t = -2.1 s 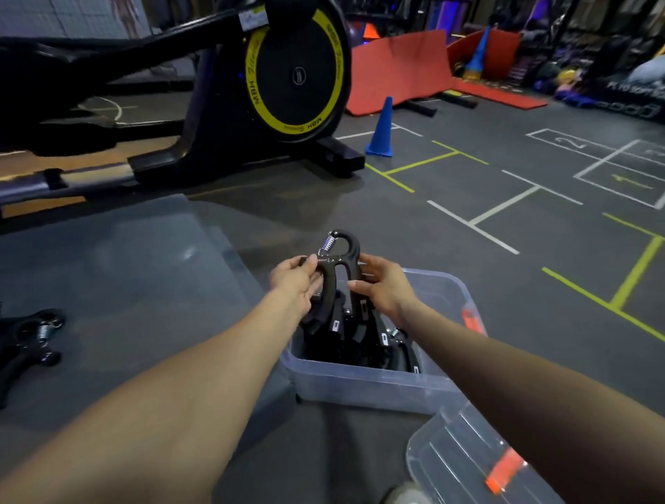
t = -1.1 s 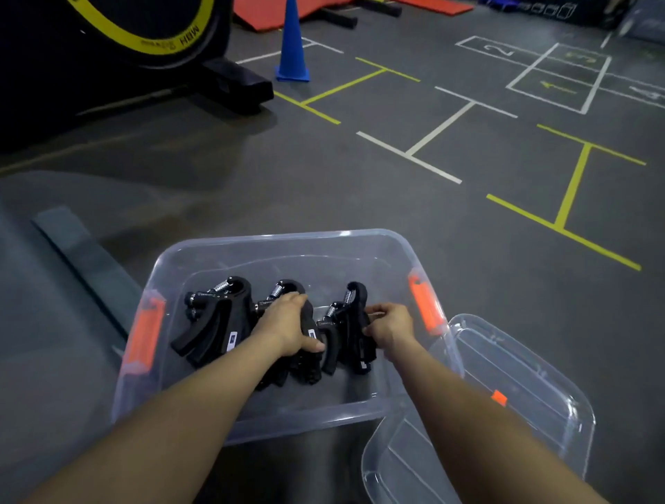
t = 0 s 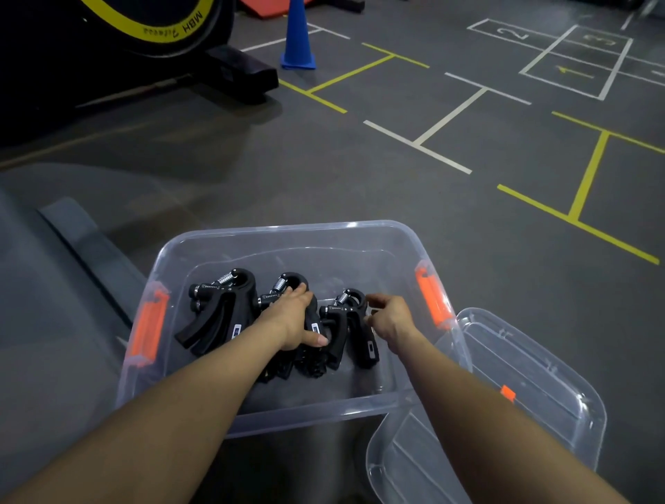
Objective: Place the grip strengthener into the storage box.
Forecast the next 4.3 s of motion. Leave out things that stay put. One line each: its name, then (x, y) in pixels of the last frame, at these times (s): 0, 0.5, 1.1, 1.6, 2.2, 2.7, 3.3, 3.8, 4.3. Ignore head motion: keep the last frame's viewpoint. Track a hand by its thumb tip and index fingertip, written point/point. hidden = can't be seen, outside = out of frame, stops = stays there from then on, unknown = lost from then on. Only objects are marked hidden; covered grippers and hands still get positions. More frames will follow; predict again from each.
black grip strengthener: (351, 324) (359, 345) (359, 345) (359, 345) (359, 345) (359, 345) (359, 345) (359, 345) hidden
black grip strengthener: hidden hidden outside outside hidden outside (309, 272) (358, 303) (351, 312)
left hand: (325, 341)/(310, 286) (128, 289)/(117, 251) outside outside outside outside (292, 280)/(285, 273) (327, 332)/(306, 283) (325, 336)/(311, 286)
right hand: (370, 324)/(366, 302) (199, 270)/(220, 245) outside outside outside outside (316, 298)/(319, 270) (365, 314)/(364, 301) (356, 323)/(359, 307)

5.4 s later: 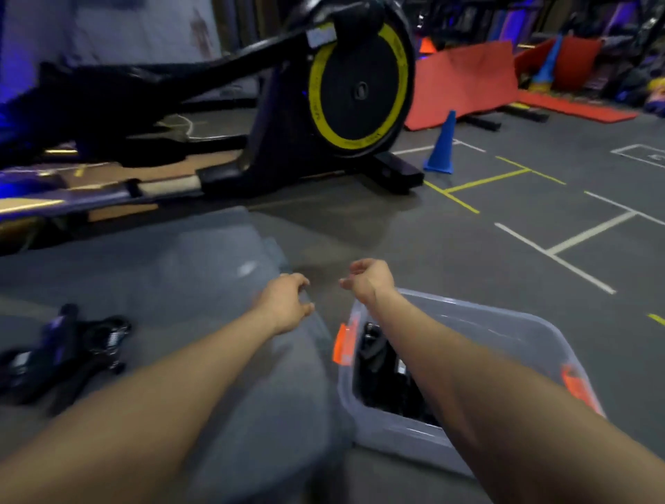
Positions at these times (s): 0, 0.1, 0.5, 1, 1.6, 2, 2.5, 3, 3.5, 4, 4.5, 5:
black grip strengthener: (58, 338) (58, 338) (58, 338) (58, 332) (91, 319) (197, 291) (318, 280) (449, 304) (496, 369) (478, 393) (478, 396) (460, 376)
left hand: (312, 304)/(306, 282) (255, 308)/(248, 287) (75, 379)/(65, 358) (81, 350)/(62, 360) (82, 321)/(81, 318) (189, 320)/(182, 299) (292, 302)/(296, 304) (431, 325)/(434, 318) (470, 389)/(455, 341) (464, 405)/(447, 351) (464, 403)/(448, 351) (462, 377)/(450, 340)
right hand: (336, 283)/(347, 272) (279, 283)/(288, 270) (126, 347)/(137, 330) (123, 362)/(140, 347) (141, 328)/(146, 327) (192, 295)/(194, 297) (323, 303)/(322, 291) (461, 332)/(461, 309) (510, 385)/(505, 372) (498, 403)/(494, 379) (503, 410)/(495, 387) (490, 373)/(489, 348)

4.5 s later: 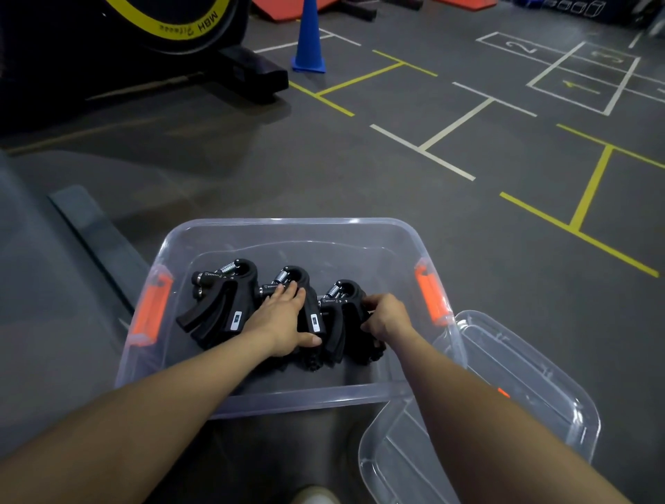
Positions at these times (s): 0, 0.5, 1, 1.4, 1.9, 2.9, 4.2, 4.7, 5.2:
black grip strengthener: (348, 317) (330, 301) (330, 301) (330, 301) hidden hidden hidden hidden hidden
black grip strengthener: outside outside outside outside outside (15, 250) (343, 307) (339, 289) (339, 289)
left hand: (321, 337)/(303, 280) (310, 311)/(299, 269) outside outside outside (5, 273)/(49, 261) (316, 333)/(299, 284) (198, 281)/(194, 258) outside
right hand: (367, 328)/(360, 304) (347, 294)/(348, 266) (76, 277)/(97, 231) outside outside (61, 262)/(71, 234) (355, 315)/(357, 293) (247, 259)/(256, 237) outside

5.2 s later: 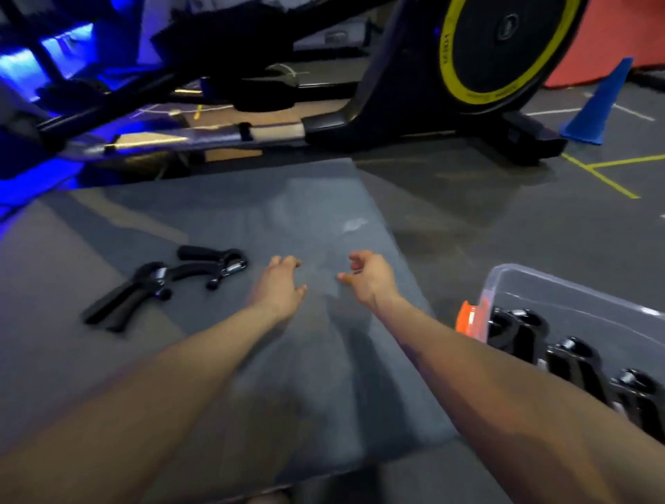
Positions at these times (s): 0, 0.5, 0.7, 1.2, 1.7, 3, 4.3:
black grip strengthener: (210, 263) (213, 261) (216, 261) (231, 261) (373, 252) outside outside
left hand: (304, 286)/(297, 263) (219, 288)/(206, 272) (227, 288)/(209, 275) (227, 261)/(217, 259) (347, 218)/(346, 245) (641, 417)/(619, 358) (456, 304)/(449, 285)
right hand: (337, 277)/(350, 258) (256, 283)/(270, 263) (259, 279)/(272, 261) (276, 272)/(286, 256) (390, 259)/(406, 231) outside (516, 302)/(521, 285)

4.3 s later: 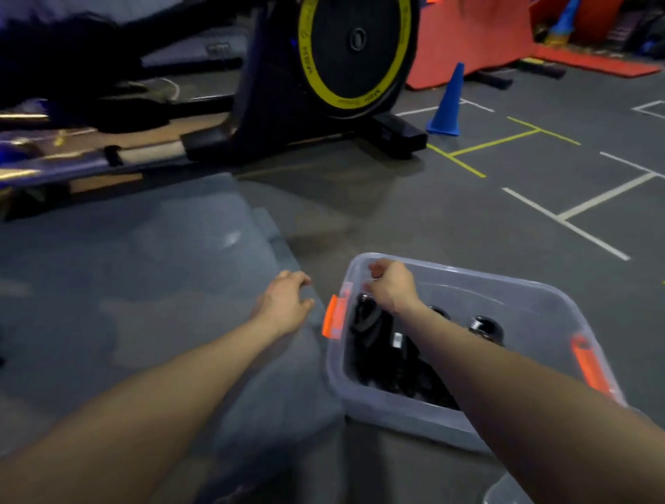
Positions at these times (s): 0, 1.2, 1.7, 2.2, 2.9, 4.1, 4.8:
black grip strengthener: hidden outside (22, 329) (252, 248) (429, 294) (430, 340) (437, 338)
left hand: (310, 302)/(307, 284) outside (5, 364)/(8, 371) (232, 282)/(241, 282) (411, 304)/(417, 311) (403, 361)/(408, 314) (473, 309)/(465, 275)
right hand: (363, 288)/(369, 271) (26, 370)/(44, 345) (80, 336)/(97, 316) (267, 266)/(287, 250) (444, 316)/(445, 311) (439, 367)/(444, 341) (510, 312)/(516, 272)

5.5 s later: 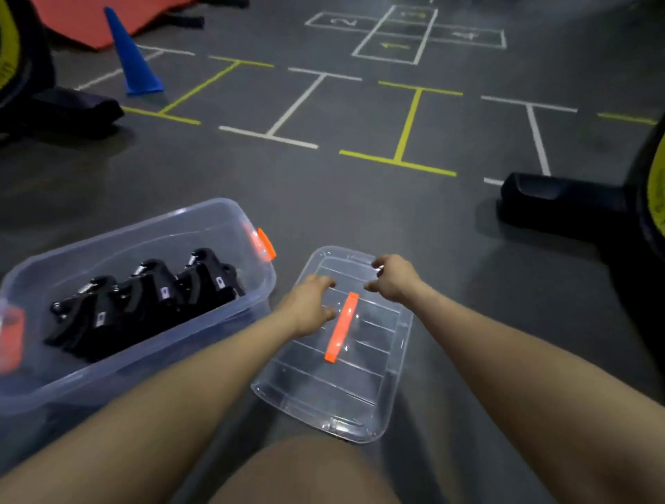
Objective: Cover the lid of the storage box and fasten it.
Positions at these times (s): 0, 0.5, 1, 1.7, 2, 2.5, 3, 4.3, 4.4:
clear plastic lid with orange handle: (340, 333) (340, 336) (352, 315) (258, 148) (142, 195) (121, 257) (138, 271) (127, 280) (127, 280)
left hand: (337, 313)/(333, 283) (357, 360)/(353, 331) (375, 313)/(368, 287) (209, 141)/(212, 141) (83, 206)/(96, 213) (63, 316)/(59, 301) (123, 335)/(120, 299) (177, 282)/(175, 257) (203, 274)/(194, 244)
right hand: (362, 286)/(373, 265) (405, 338)/(409, 335) (410, 293)/(416, 296) (255, 202)/(249, 157) (175, 246)/(167, 215) (167, 303)/(143, 283) (182, 325)/(166, 306) (222, 257)/(213, 241) (233, 241)/(230, 226)

